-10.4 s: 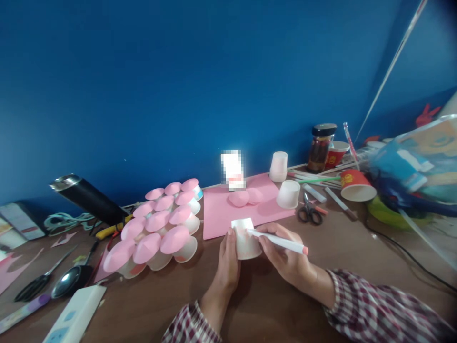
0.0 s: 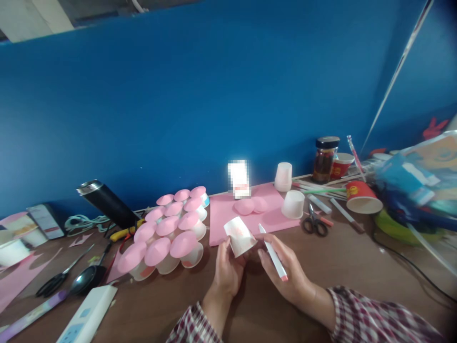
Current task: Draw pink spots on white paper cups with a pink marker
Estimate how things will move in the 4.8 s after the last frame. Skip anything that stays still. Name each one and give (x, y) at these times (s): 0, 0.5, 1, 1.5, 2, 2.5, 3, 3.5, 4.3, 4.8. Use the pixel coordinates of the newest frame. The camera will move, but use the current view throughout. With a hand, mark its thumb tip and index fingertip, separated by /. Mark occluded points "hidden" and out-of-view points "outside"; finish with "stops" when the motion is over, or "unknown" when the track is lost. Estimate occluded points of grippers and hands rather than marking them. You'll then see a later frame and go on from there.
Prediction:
white marker with pink end: (273, 252) (275, 245) (273, 245) (272, 243) (272, 241) (270, 243) (270, 245) (276, 249) stops
left hand: (231, 233)/(245, 233) (233, 235)/(243, 231) (239, 236)/(244, 227) (235, 236)/(245, 224) (243, 239)/(248, 230) (243, 239)/(245, 229) (241, 238)/(245, 231) (220, 231)/(240, 231) (232, 231)/(248, 228) (236, 235)/(248, 228)
right hand: (262, 251)/(255, 242) (264, 247)/(263, 229) (261, 249)/(262, 230) (260, 247)/(260, 229) (262, 245)/(262, 226) (260, 247)/(258, 229) (259, 249)/(258, 231) stops

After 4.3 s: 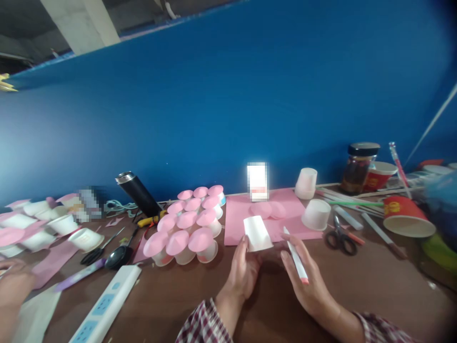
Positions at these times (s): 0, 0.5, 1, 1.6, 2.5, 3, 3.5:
white marker with pink end: (295, 254) (293, 256) (297, 256) (295, 276) (302, 283) (299, 275) (298, 277)
right hand: (285, 253)/(282, 237) (282, 253)/(280, 238) (286, 252)/(284, 234) (285, 266)/(279, 262) (286, 272)/(280, 272) (284, 266)/(280, 265) (285, 267)/(279, 267)

